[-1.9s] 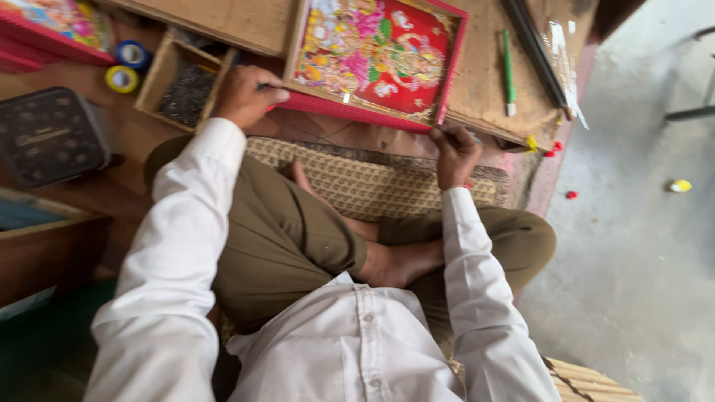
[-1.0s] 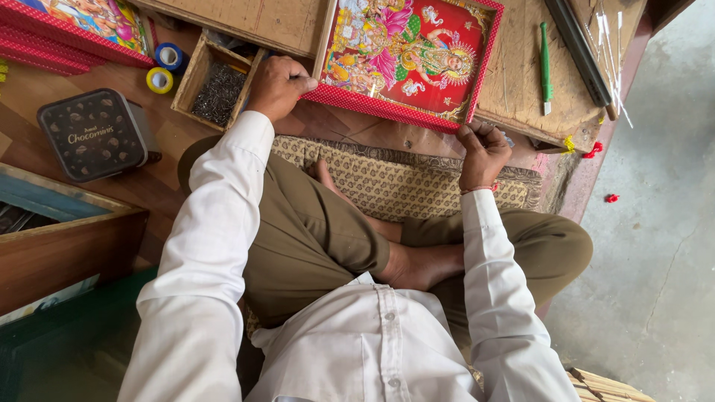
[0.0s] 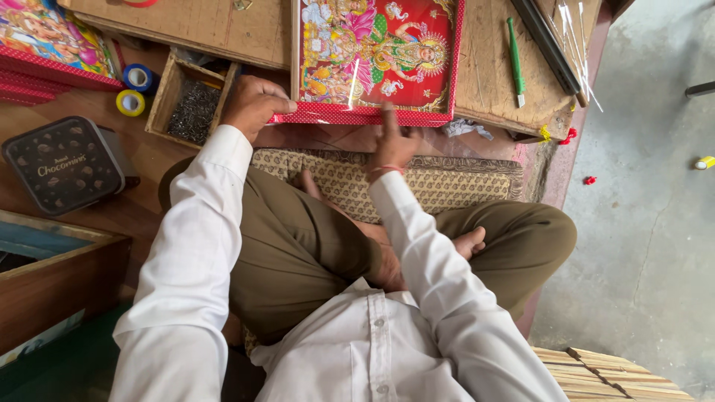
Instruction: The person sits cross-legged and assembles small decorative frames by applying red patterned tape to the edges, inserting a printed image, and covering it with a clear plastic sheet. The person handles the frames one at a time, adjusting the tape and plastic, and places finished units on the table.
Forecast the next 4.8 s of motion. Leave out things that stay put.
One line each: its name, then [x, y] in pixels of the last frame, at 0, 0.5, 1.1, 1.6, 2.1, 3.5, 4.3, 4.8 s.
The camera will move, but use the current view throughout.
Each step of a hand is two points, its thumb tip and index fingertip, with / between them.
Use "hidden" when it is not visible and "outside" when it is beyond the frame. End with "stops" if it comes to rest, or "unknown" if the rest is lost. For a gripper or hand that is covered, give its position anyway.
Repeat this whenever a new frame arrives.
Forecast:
red-taped goddess picture frame: [375, 54] [375, 48] [398, 49] [361, 117] [385, 134] [388, 132] [361, 121] [397, 126]
red patterned tape roll: hidden hidden [388, 171] hidden hidden [487, 138] stops
left hand: [293, 105]/[291, 106] [292, 103]/[293, 101] [305, 105]/[269, 76] [362, 137]/[359, 125] [387, 121]/[383, 104] [397, 108]/[382, 108] [305, 94]/[303, 105] [305, 95]/[301, 101]
right hand: [389, 100]/[411, 122] [303, 90]/[307, 92] [395, 134]/[396, 120] [438, 129]/[424, 122] [430, 130]/[417, 121] [397, 143]/[396, 122] [400, 137]/[399, 117] [343, 127]/[339, 114]

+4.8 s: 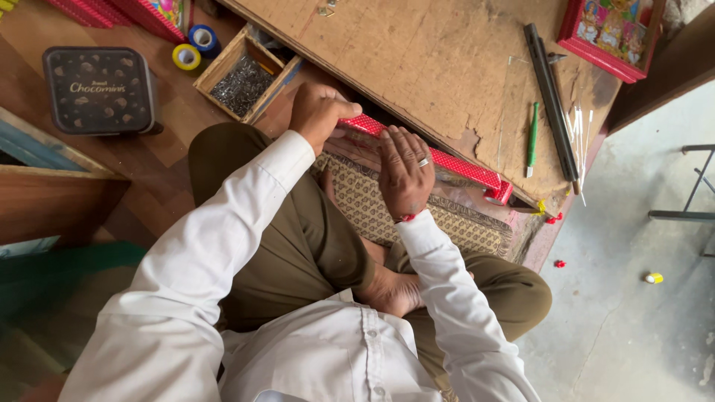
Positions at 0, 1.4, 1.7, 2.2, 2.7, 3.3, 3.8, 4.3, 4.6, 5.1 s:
red-taped goddess picture frame: [430, 160] [413, 164] [411, 167] [410, 162] [413, 161] [430, 90] [422, 98] [437, 83] stops
red patterned tape roll: [498, 193] [488, 193] [486, 194] [493, 195] [487, 192] [455, 194] [432, 195] [433, 179] [432, 178] [336, 136]
left hand: [356, 106]/[350, 110] [473, 198]/[492, 182] [489, 204]/[491, 187] [482, 189]/[480, 184] [352, 133]/[353, 119] [361, 104]/[340, 83] [365, 127]/[368, 128] [409, 200]/[411, 179] [416, 201]/[427, 188] [354, 145]/[343, 132]
right hand: [384, 145]/[385, 132] [510, 185]/[508, 175] [510, 183]/[505, 174] [498, 185]/[506, 175] [500, 176]/[510, 164] [492, 150]/[497, 141] [454, 165]/[444, 161] [463, 153]/[449, 154] [456, 150]/[446, 151] [456, 152]/[448, 151]

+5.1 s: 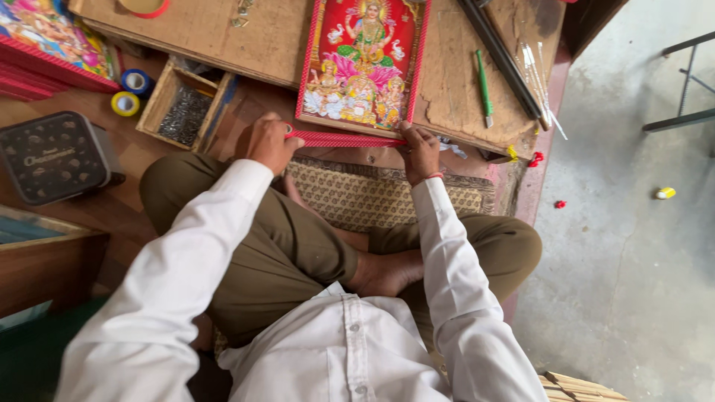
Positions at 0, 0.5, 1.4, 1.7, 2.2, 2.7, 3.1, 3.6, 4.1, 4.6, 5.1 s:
red-taped goddess picture frame: [364, 58] [364, 69] [367, 77] [367, 79] [366, 81] [365, 77] [365, 62] stops
red patterned tape roll: [286, 137] [287, 128] hidden hidden hidden [290, 143] [299, 147] [301, 144] [306, 142] [309, 143] [284, 98]
thin clear cutting strip: hidden hidden hidden hidden hidden hidden hidden hidden [329, 156] [309, 150] [353, 131]
left hand: [304, 141]/[290, 132] [304, 134]/[294, 118] [309, 126]/[302, 121] [309, 126]/[302, 121] [310, 130]/[306, 127] [306, 130]/[306, 128] [312, 133]/[310, 132] [317, 129]/[315, 129] [313, 131]/[316, 131] [315, 131]/[318, 128] [303, 114]/[302, 103]
right hand: [406, 121]/[399, 122] [420, 121]/[409, 126] [415, 137]/[418, 134] [415, 136]/[418, 134] [421, 130]/[425, 124] [325, 125]/[344, 127] [400, 125]/[403, 122] [439, 87]/[464, 87] [346, 154]/[352, 120] [326, 177]/[337, 134] [364, 143]/[374, 112]

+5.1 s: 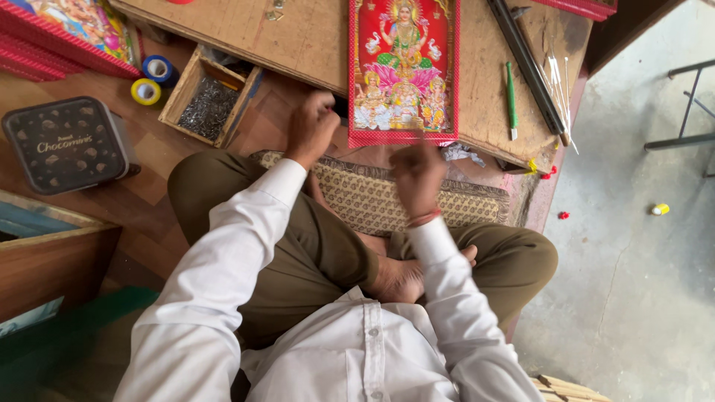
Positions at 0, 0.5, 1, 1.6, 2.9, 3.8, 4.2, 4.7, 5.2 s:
red-taped goddess picture frame: [403, 67] [403, 67] [402, 65] [464, 90] [412, 153] [426, 161] [401, 158] [418, 155] [419, 161]
red patterned tape roll: [318, 99] [294, 42] [288, 45] stops
thin clear cutting strip: [393, 139] [440, 122] [488, 105] stops
left hand: [333, 115]/[332, 103] [307, 52]/[287, 10] [359, 101]/[356, 110] [442, 148]/[446, 151] [355, 124]/[354, 121] [376, 122]/[370, 134] [375, 122]/[367, 137] [376, 123]/[369, 132] [367, 123]/[363, 118]
right hand: [397, 151]/[412, 121] [438, 128]/[450, 111] [344, 131]/[363, 109] [466, 142]/[455, 148] [478, 155]/[479, 150] [499, 156]/[501, 144] [422, 157]/[428, 147] [466, 155]/[481, 135] [465, 170]/[477, 154]

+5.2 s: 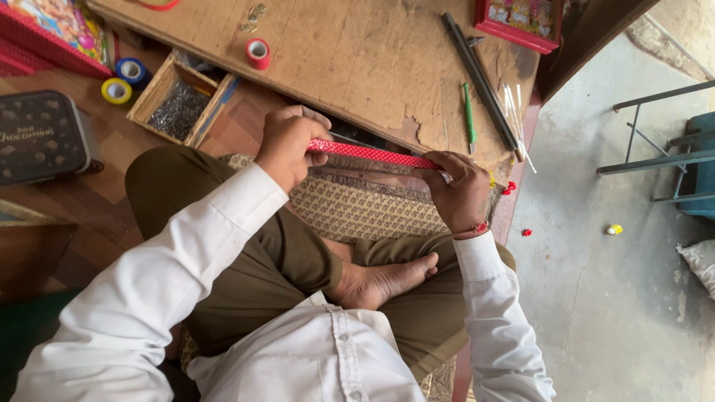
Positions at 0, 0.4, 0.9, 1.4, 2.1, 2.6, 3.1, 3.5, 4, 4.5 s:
red-taped goddess picture frame: [374, 160] [350, 151] [340, 146] [371, 146] [394, 153] [419, 111] [402, 121] [405, 119] outside outside
left hand: [326, 123]/[322, 117] [419, 152]/[417, 151] [407, 147]/[408, 143] [321, 132]/[312, 112] [443, 121]/[444, 90] [325, 92]/[335, 97] [332, 105]/[336, 71] [322, 100]/[326, 89] [348, 145]/[349, 147] [348, 144]/[345, 144]
right hand: [419, 171]/[429, 156] [424, 165]/[433, 150] [439, 138]/[444, 126] [452, 133]/[428, 129] [440, 172]/[445, 165] [499, 165]/[487, 157] [471, 174]/[454, 170] [465, 172]/[454, 171] [543, 31]/[541, 21] [535, 9]/[528, 23]

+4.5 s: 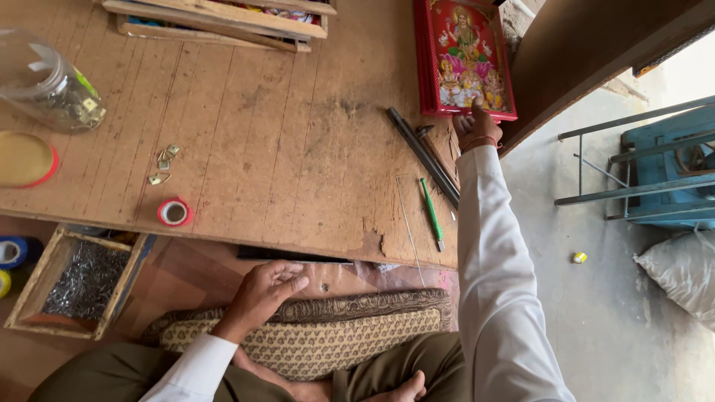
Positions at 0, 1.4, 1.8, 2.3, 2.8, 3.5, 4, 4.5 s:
red patterned tape roll: [174, 212] [174, 212] [177, 209] [103, 197] [92, 211] stops
bare wooden goddess picture frame: hidden [301, 170] [300, 188] stops
left hand: [304, 279]/[300, 270] [209, 232]/[193, 235] [193, 225]/[180, 214] [109, 206]/[88, 190] outside outside outside unknown
right hand: [478, 89]/[474, 102] [354, 231]/[342, 224] [329, 272]/[329, 257] [320, 335]/[321, 326] [313, 320]/[316, 311] [313, 326]/[313, 313] [309, 331]/[311, 317] [313, 350]/[312, 326]

